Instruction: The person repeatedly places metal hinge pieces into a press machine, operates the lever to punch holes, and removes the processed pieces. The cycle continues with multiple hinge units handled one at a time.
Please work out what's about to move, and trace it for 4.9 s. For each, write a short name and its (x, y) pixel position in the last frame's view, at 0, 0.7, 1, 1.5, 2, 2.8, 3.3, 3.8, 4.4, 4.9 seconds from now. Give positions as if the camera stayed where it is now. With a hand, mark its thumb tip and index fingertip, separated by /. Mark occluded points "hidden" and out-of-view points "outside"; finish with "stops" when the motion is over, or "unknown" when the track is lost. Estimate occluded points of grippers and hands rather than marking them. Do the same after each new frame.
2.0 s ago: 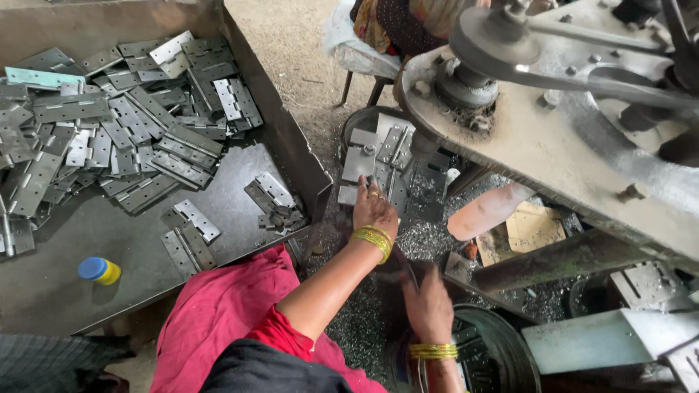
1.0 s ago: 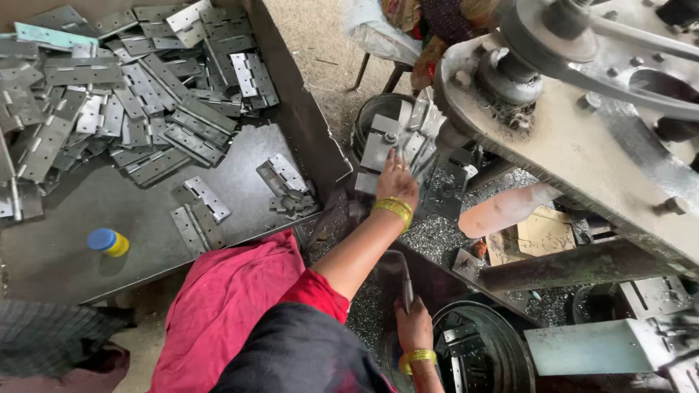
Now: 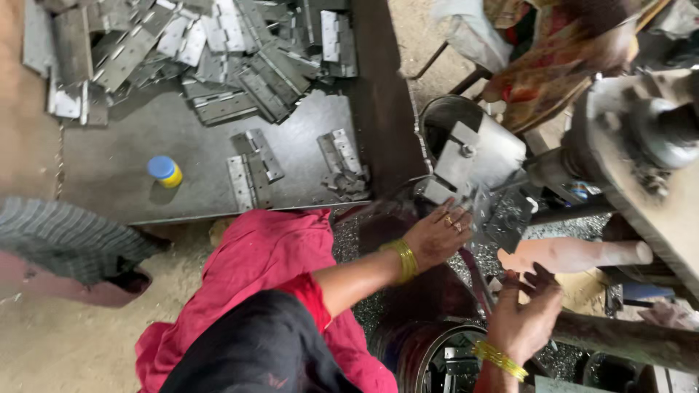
bent metal press lever: (478, 282) (478, 282) (465, 275) (450, 279) (444, 273) (434, 292) (474, 268) stops
steel hinge: (476, 207) (467, 212) (470, 198) (470, 186) (475, 171) (491, 159) (493, 167) stops
steel hinge: (340, 153) (340, 153) (340, 153) (340, 153) (340, 153) (340, 153) (344, 158) (316, 154) (307, 170) (464, 214)
left hand: (460, 235)/(472, 224) (450, 229)/(452, 215) (467, 206)/(459, 198) (458, 207)/(450, 204) (464, 193)/(459, 189) (467, 188)/(472, 171) (341, 149)/(344, 141) (304, 162)/(303, 150) (302, 159)/(292, 145) (462, 249)/(465, 227)
right hand: (509, 270)/(540, 281) (496, 272)/(510, 275) (463, 278)/(487, 274) (439, 293)/(454, 300) (434, 298)/(445, 306) (424, 304)/(439, 309) (517, 277)/(544, 282) (509, 248)/(531, 251) (496, 262)/(525, 267) (496, 269)/(525, 269)

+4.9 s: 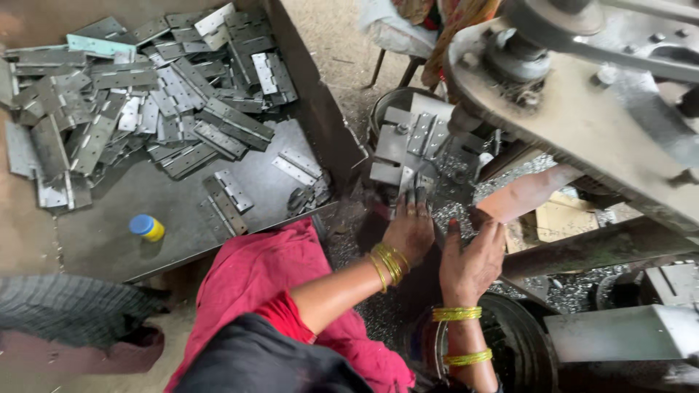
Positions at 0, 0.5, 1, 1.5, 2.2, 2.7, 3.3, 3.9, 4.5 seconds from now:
bent metal press lever: (439, 235) (430, 233) (432, 238) (432, 252) (427, 270) (436, 246) (435, 243) (426, 266) (432, 251)
steel hinge: (427, 135) (427, 135) (434, 118) (436, 109) hidden hidden hidden hidden hidden
steel hinge: (416, 183) (416, 168) (422, 152) (426, 141) (434, 130) (445, 184) (427, 174) (422, 168) (421, 148)
left hand: (429, 217)/(426, 196) (413, 190)/(412, 179) (416, 185)/(413, 183) (404, 152)/(413, 150) (427, 151)/(421, 143) (430, 198)/(441, 192) (425, 196)/(414, 191) (416, 186)/(415, 178) (424, 169)/(424, 174)
right hand: (452, 221)/(477, 212) (436, 247)/(459, 241) (431, 259)/(447, 263) (425, 272)/(441, 278) (416, 281)/(432, 287) (452, 233)/(478, 230) (443, 235)/(459, 230) (420, 277)/(434, 282) (429, 268)/(443, 272)

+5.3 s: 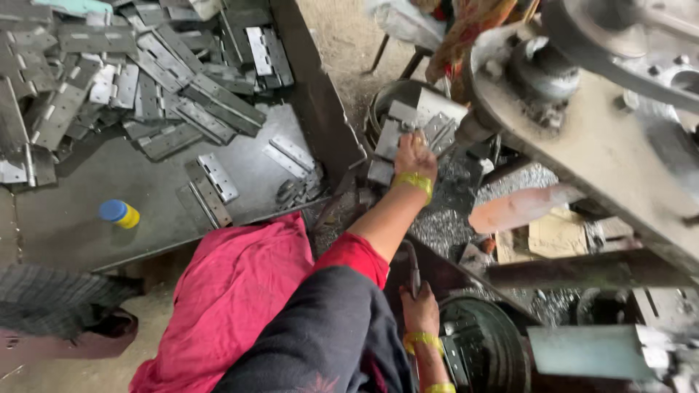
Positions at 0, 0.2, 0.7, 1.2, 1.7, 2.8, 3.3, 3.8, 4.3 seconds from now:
bent metal press lever: (414, 271) (419, 263) (429, 240) (429, 240) (429, 240) (410, 270) stops
steel hinge: (437, 133) (432, 136) (432, 136) (432, 136) (432, 136) (435, 128) (435, 111) (443, 99) hidden
steel hinge: (288, 156) (288, 156) (302, 162) (272, 173) (414, 177) (420, 168) (420, 150) (429, 142) (433, 133)
left hand: (416, 148)/(414, 147) (405, 175)/(410, 151) (301, 154)/(307, 141) (263, 182)/(262, 169) (401, 170)/(406, 162) (407, 196)/(409, 179) (418, 174)/(410, 172) (414, 159)/(409, 137) (420, 145)/(416, 126)
right hand: (400, 289)/(415, 293) (417, 276)/(444, 268) (461, 233)/(490, 230) (457, 232)/(485, 232) (441, 240)/(465, 234) (401, 284)/(412, 285) stops

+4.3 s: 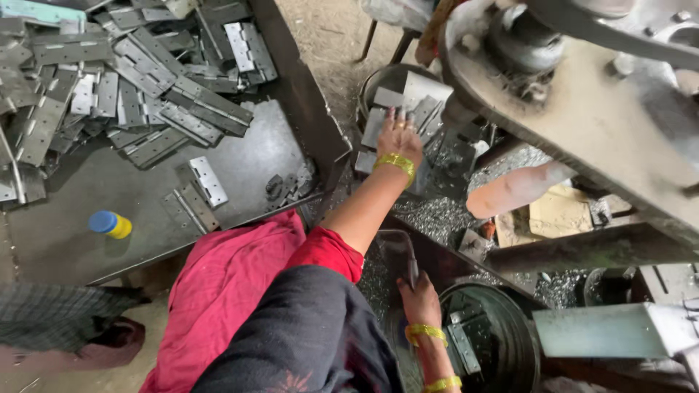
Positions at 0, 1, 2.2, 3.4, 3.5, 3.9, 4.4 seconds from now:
bent metal press lever: (412, 262) (421, 239) (420, 242) (421, 233) stops
steel hinge: (424, 118) (410, 172) (415, 132) (421, 121) stops
steel hinge: (191, 210) (191, 210) (191, 210) (191, 210) (185, 204) (183, 186) (394, 165)
left hand: (411, 131)/(407, 113) (392, 199)/(396, 175) (409, 145)/(410, 133) (255, 183)/(255, 176) (211, 183)/(201, 175) (216, 192)/(194, 174) (376, 165)/(374, 142)
right hand: (401, 274)/(417, 275) (434, 233)/(461, 224) (418, 260)/(435, 257) (456, 240)/(474, 230) (460, 228)/(479, 221) (454, 225)/(473, 212) (435, 224)/(457, 217)

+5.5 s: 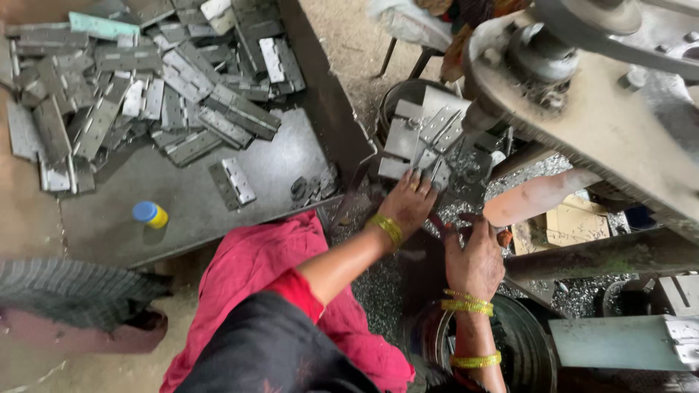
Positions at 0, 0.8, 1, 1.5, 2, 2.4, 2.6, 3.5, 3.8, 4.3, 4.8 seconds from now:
bent metal press lever: (439, 226) (438, 224) (441, 229) (438, 225) (437, 254) (429, 261) (437, 243) (439, 244) (427, 270) (447, 236) (447, 236)
steel hinge: (441, 129) (441, 129) (441, 129) (441, 129) (443, 120) (445, 106) (447, 101) hidden hidden hidden hidden
steel hinge: (430, 170) (412, 175) (430, 177) (428, 167) (426, 154) (432, 146) (437, 138) (441, 127) (443, 128) (427, 194) (440, 166)
left hand: (425, 203)/(436, 181) (394, 189)/(406, 177) (425, 223)/(432, 189) (420, 206)/(413, 191) (413, 167)/(420, 149) (429, 151)/(438, 131) (426, 139)/(436, 123) (433, 148)/(429, 132) (435, 150)/(434, 135) (409, 212)/(419, 201) (440, 179)/(431, 180)
right hand: (448, 231)/(471, 221) (446, 227)/(465, 218) (446, 228)/(466, 218) (444, 232)/(461, 223) (430, 265)/(447, 269) (422, 275)/(439, 276) (430, 268)/(448, 265) (432, 266)/(454, 259) (416, 289)/(431, 290) (467, 215)/(507, 208) (468, 222)/(499, 216)

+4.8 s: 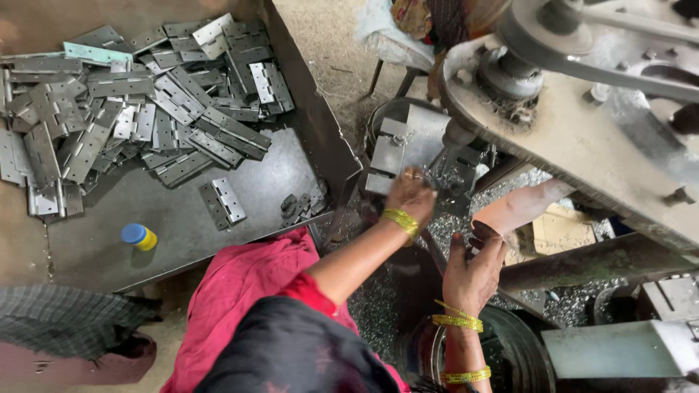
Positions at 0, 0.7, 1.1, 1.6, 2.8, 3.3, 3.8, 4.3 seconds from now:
bent metal press lever: (435, 251) (423, 274) (421, 272) (422, 273) (425, 267) (423, 278) (424, 274) (427, 267)
steel hinge: (426, 180) (414, 176) (417, 177) (418, 175) (421, 153) (422, 154) (422, 152) (427, 148)
left hand: (428, 193)/(419, 194) (411, 206)/(406, 198) (411, 211)/(410, 202) (414, 200)/(410, 197) (408, 163)/(419, 162) (396, 160)/(410, 161) (421, 175)/(414, 179) (419, 171)/(415, 174)
right hand: (455, 234)/(484, 227) (415, 286)/(431, 289) (414, 288)/(426, 292) (414, 286)/(430, 289) (421, 284)/(437, 285) (416, 291)/(429, 296) (414, 287)/(430, 292) (420, 284)/(434, 286)

